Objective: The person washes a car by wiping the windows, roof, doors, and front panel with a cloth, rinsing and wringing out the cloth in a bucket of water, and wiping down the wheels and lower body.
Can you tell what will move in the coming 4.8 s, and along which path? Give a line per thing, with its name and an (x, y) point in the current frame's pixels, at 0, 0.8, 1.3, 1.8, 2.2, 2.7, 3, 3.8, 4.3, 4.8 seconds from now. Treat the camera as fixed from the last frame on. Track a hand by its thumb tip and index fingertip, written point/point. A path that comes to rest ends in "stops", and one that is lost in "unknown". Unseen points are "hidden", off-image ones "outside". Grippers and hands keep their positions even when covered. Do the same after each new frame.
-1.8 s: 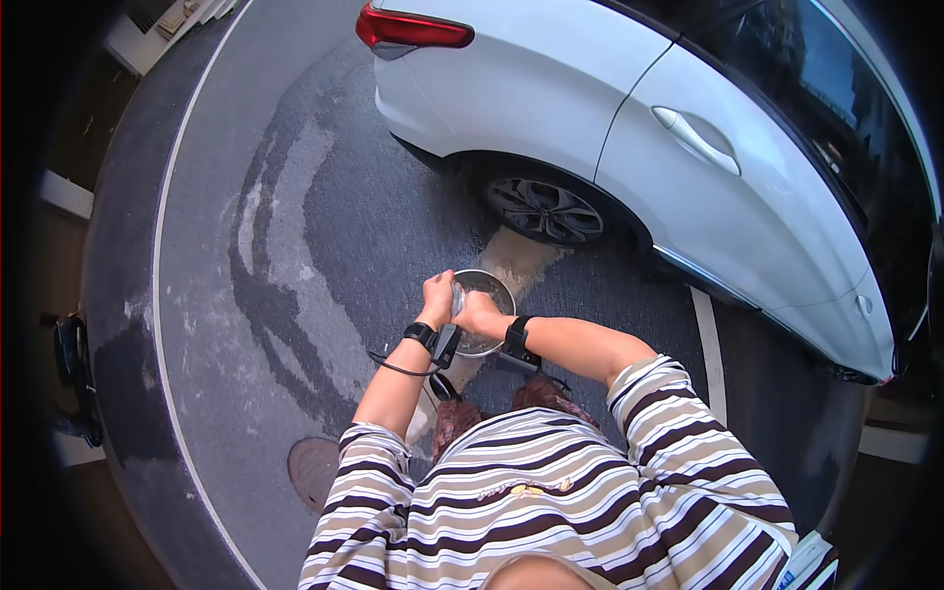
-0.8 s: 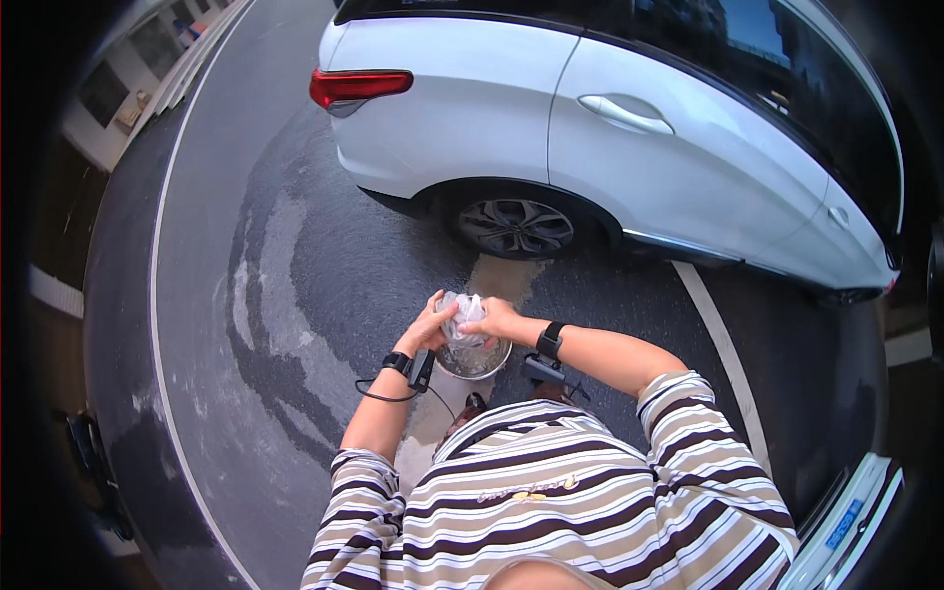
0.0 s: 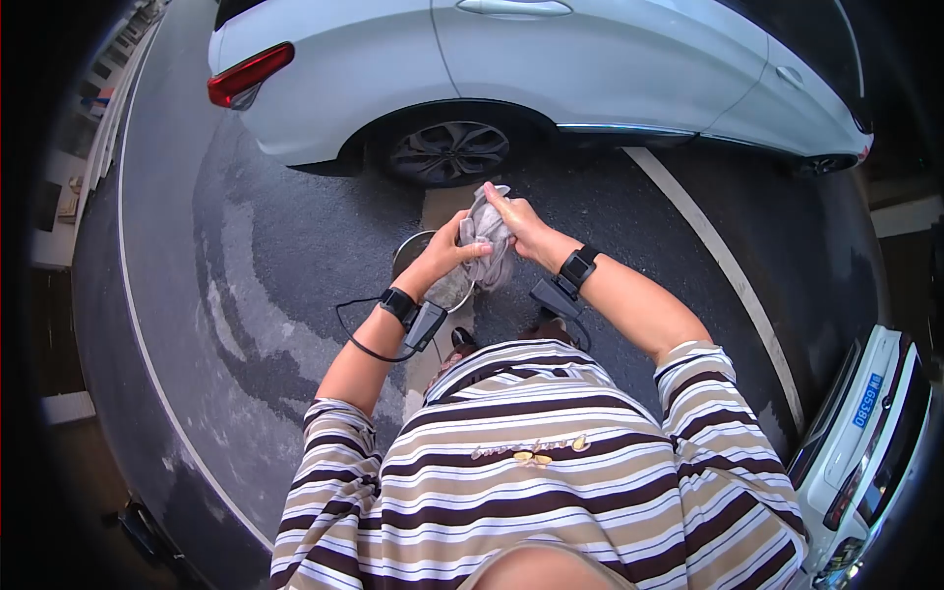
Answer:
light gray cleaning cloth: (488, 236) (614, 214) (618, 209) (646, 198) (647, 199) (693, 172) (672, 97) (722, 81) (738, 105) (770, 95)
left hand: (489, 242)/(487, 216) (535, 220)/(529, 176) (580, 182)/(576, 176) (639, 229)/(629, 198) (650, 175)/(655, 178) (699, 172)/(693, 153) (657, 77)/(677, 51) (689, 51)/(719, 40) (682, 55)/(707, 35) (755, 71)/(772, 58)
right hand: (486, 185)/(478, 211) (623, 196)/(611, 176) (642, 198)/(640, 203) (639, 175)/(637, 178) (683, 186)/(668, 187) (681, 156)/(674, 155) (670, 82)/(661, 84) (718, 65)/(732, 71) (743, 94)/(743, 105) (761, 74)/(767, 80)

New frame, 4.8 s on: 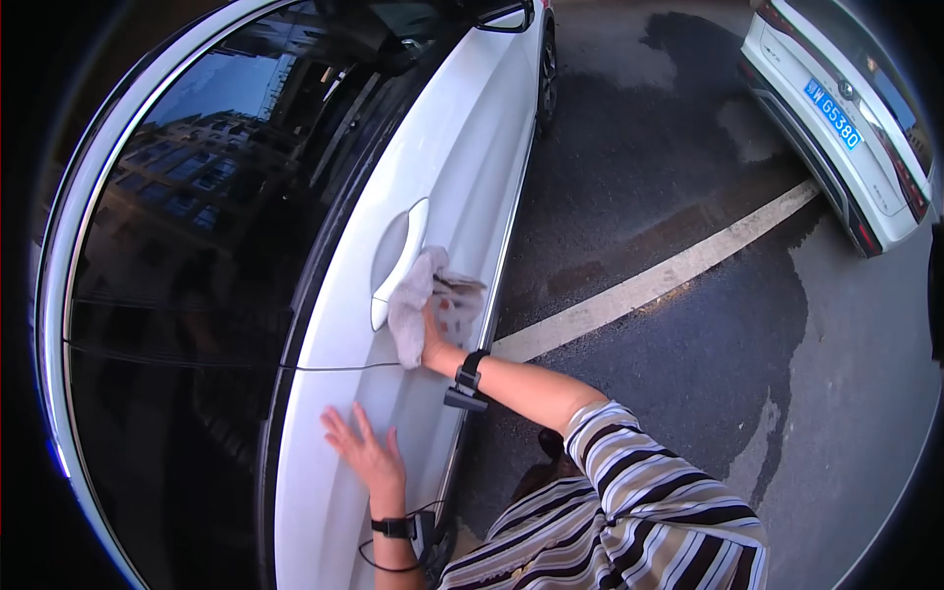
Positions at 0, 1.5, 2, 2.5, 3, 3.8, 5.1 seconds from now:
light gray cleaning cloth: (432, 302) (470, 136) (506, 95) (488, 161) (505, 78) (515, 18) (523, 166)
left hand: (388, 434)/(354, 403) (464, 160)/(465, 121) (491, 103)/(484, 64) (484, 104)/(478, 70) (483, 101)/(471, 81) (487, 97)/(457, 64) (491, 97)/(467, 58)
right hand: (392, 321)/(405, 287) (428, 157)/(441, 125) (480, 78)/(489, 77) (464, 147)/(467, 151) (483, 67)/(498, 68) (501, 15)/(499, 12) (511, 158)/(513, 165)

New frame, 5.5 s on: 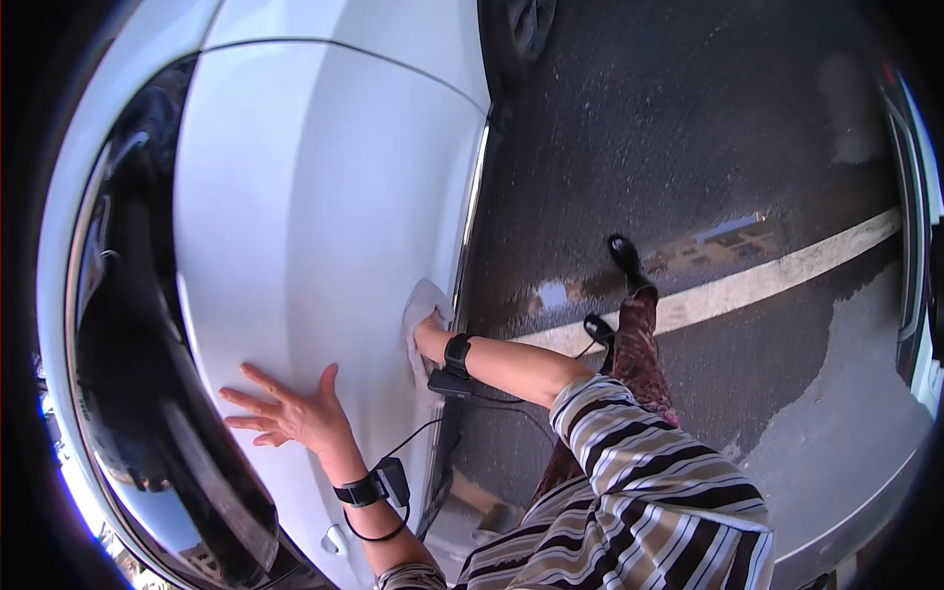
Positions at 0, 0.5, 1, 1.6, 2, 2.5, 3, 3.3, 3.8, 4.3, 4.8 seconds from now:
light gray cleaning cloth: (428, 324) (341, 159) (522, 229) (521, 49) hidden outside hidden (86, 133) outside hidden outside
left hand: (328, 367)/(243, 365) (318, 388)/(235, 383) (409, 302)/(440, 242) (374, 48)/(345, 80) unknown
right hand: (408, 321)/(417, 317) (269, 229)/(278, 169) (514, 224)/(429, 161) outside/(523, 4) unknown

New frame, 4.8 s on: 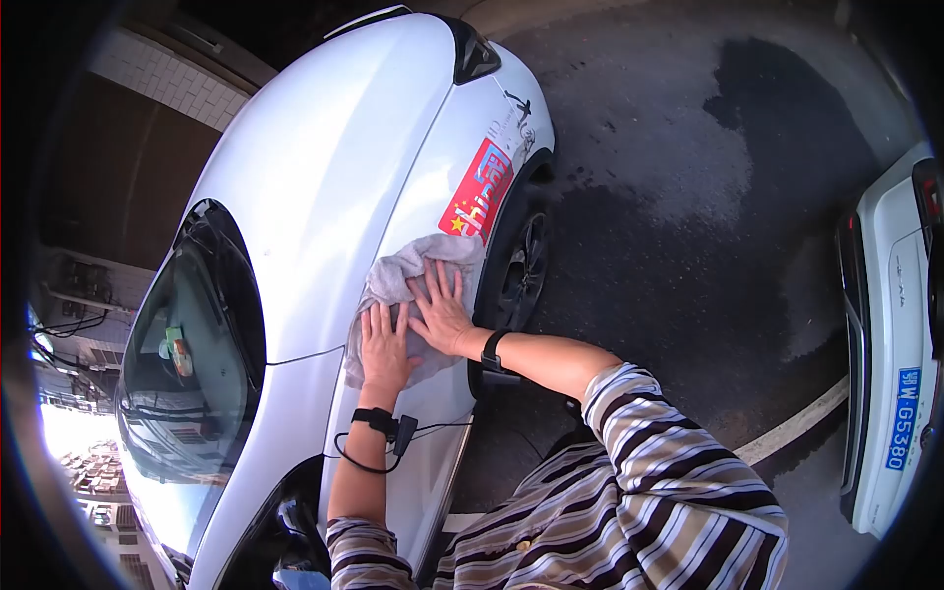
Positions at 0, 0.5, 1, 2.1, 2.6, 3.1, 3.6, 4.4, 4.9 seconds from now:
light gray cleaning cloth: (415, 301) (453, 177) (474, 124) (433, 81) (469, 50) (517, 102) (503, 63) (537, 100) (512, 83)
left hand: (420, 360)/(402, 302) (457, 215)/(441, 161) (479, 151)/(464, 108) (443, 119)/(411, 79) (473, 59)/(445, 46) (484, 63)/(458, 55) (477, 76)/(457, 58) (476, 74)/(456, 58) (476, 79)/(456, 69)
right hand: (409, 320)/(412, 275) (440, 176)/(455, 143) (459, 121)/(478, 103) (409, 88)/(414, 62) (459, 49)/(460, 37) (499, 104)/(500, 99) (493, 66)/(492, 65) (521, 105)/(523, 106) (494, 83)/(493, 85)

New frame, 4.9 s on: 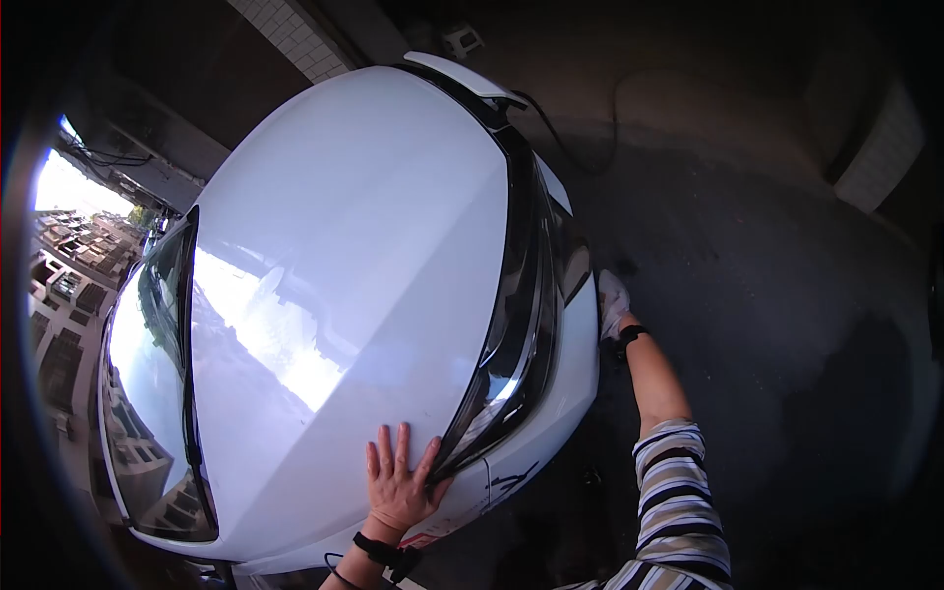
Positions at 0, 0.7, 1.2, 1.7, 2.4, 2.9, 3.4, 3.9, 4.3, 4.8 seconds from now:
light gray cleaning cloth: (612, 301) (585, 443) (538, 490) (436, 506) (349, 545) (506, 488) (396, 551) (364, 547) (366, 545) (333, 561)
left hand: (447, 480)/(433, 441) (448, 476)/(435, 436) (443, 486)/(432, 454) (388, 551)/(374, 529) (329, 575)/(327, 562) outside outside outside outside outside
right hand: (588, 286)/(589, 279) (590, 426)/(568, 428) (497, 496)/(486, 479) (400, 531)/(400, 506) (377, 567)/(346, 551) (510, 493)/(508, 488) (399, 554)/(394, 547) (369, 550)/(364, 544) (372, 547)/(367, 544) (325, 566)/(340, 559)

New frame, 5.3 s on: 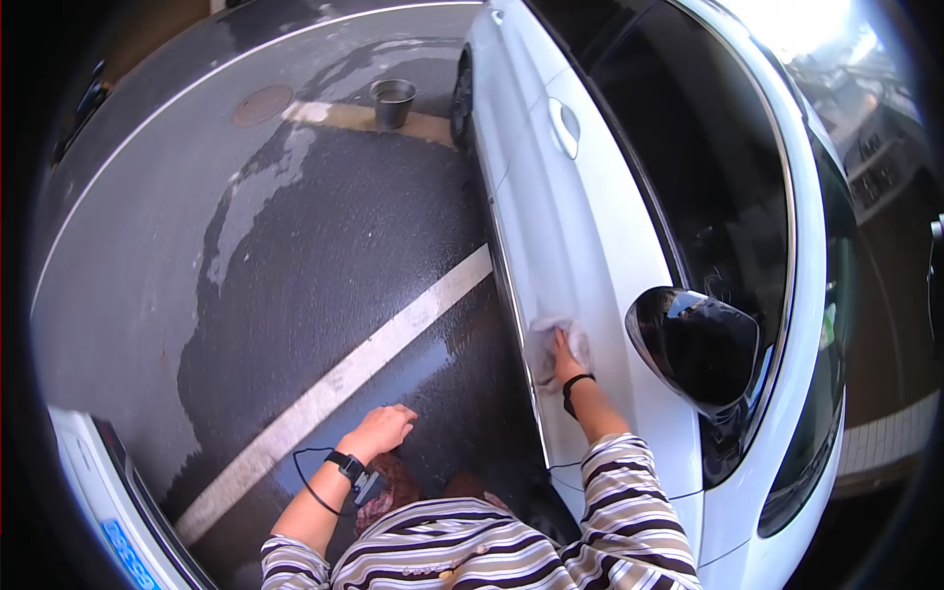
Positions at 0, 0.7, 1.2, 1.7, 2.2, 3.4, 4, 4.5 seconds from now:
light gray cleaning cloth: (559, 351) (583, 200) (578, 160) (613, 245) (597, 187) (540, 178) (526, 258) (523, 132)
left hand: (409, 428)/(412, 418) (390, 259)/(399, 251) (493, 186)/(517, 170) (566, 231)/(596, 223) (572, 177)/(589, 161) (491, 143)/(507, 130) (430, 156)/(443, 147) (410, 124)/(421, 114)
right hand: (566, 357)/(548, 343) (568, 192)/(589, 170) (572, 164)/(591, 141) (601, 259)/(629, 249) (586, 193)/(609, 175) (545, 183)/(543, 170) (524, 253)/(522, 248) (531, 138)/(528, 131)

